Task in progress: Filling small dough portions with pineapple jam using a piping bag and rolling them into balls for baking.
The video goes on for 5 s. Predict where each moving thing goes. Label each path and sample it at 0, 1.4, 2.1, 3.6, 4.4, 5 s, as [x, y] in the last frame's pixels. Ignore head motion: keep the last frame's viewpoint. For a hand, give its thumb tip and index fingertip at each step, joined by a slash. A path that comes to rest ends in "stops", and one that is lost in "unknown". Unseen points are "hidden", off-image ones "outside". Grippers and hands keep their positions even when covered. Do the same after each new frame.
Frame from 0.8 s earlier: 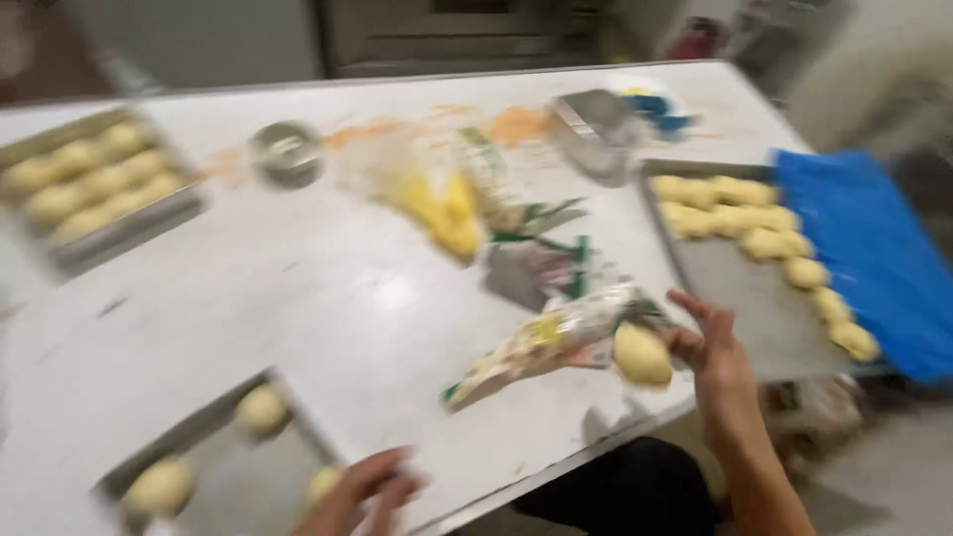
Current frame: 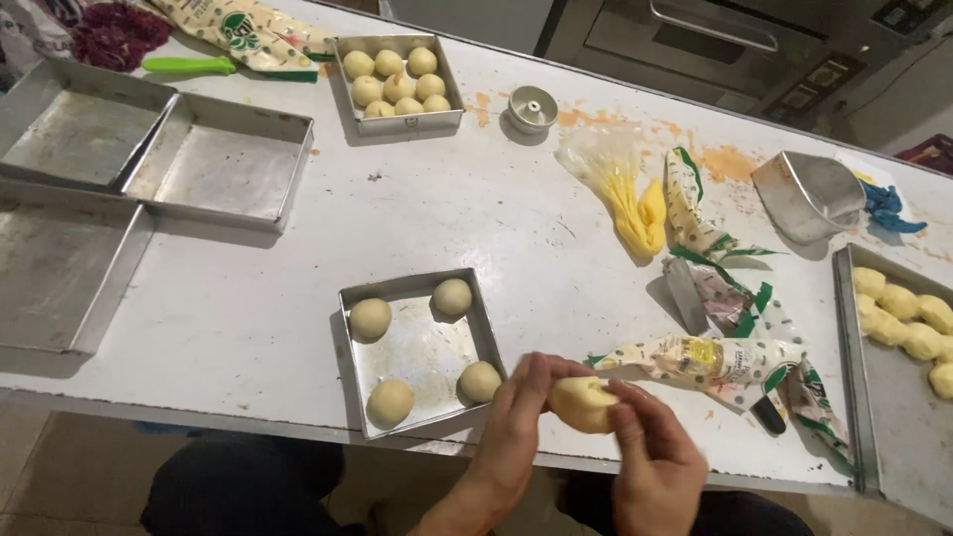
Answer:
yellow dough portion: [582, 404] [600, 419] [548, 379] [541, 372] [559, 425] [568, 392]
cream and green patterned piping bag with yellow label: [706, 359] [706, 359] [706, 359] [734, 374] [716, 399] [716, 399]
left hand: [538, 357]/[584, 381] [515, 356]/[545, 338] [577, 408]/[572, 364] [582, 404]/[571, 353] [589, 459]/[583, 410] [576, 403]/[573, 374]
right hand: [610, 410]/[616, 385] [632, 431]/[625, 414] [539, 496]/[583, 412] [614, 408]/[609, 343] [579, 416]/[562, 368] [599, 423]/[606, 359]

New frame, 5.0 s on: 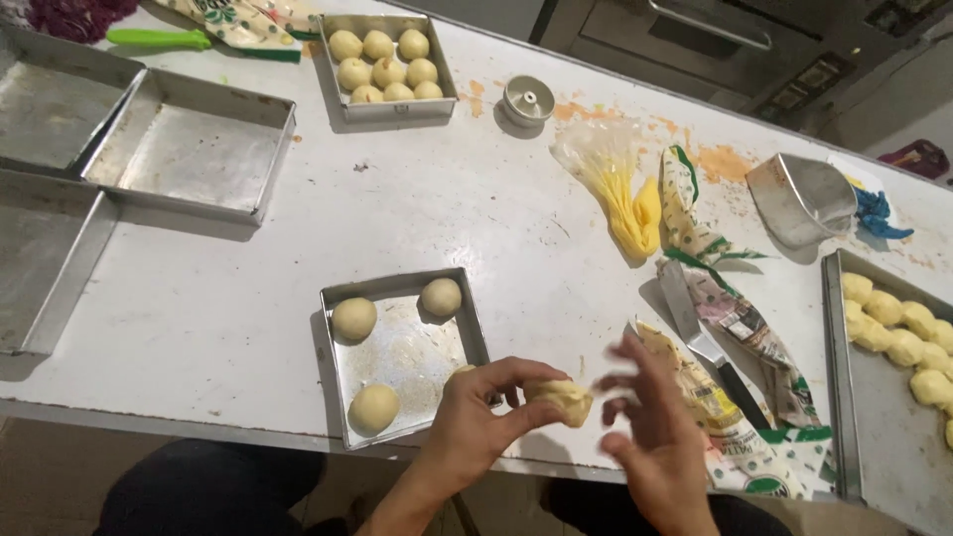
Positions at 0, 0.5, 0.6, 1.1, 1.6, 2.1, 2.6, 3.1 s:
yellow dough portion: [560, 400] [552, 391] [561, 375] [558, 379] [563, 416] [556, 405] [558, 410] [515, 383]
left hand: [568, 413]/[565, 381] [546, 400]/[548, 347] [545, 417]/[533, 329] [543, 398]/[542, 339] [563, 416]/[562, 382] [564, 426]/[569, 377] [569, 440]/[579, 373] [518, 396]/[523, 355]
right hand: [592, 434]/[599, 365] [559, 398]/[564, 381] [572, 390]/[571, 378] [567, 395]/[570, 378] [581, 434]/[572, 408] [571, 424]/[590, 388] [591, 425]/[589, 411] [578, 417]/[586, 367]

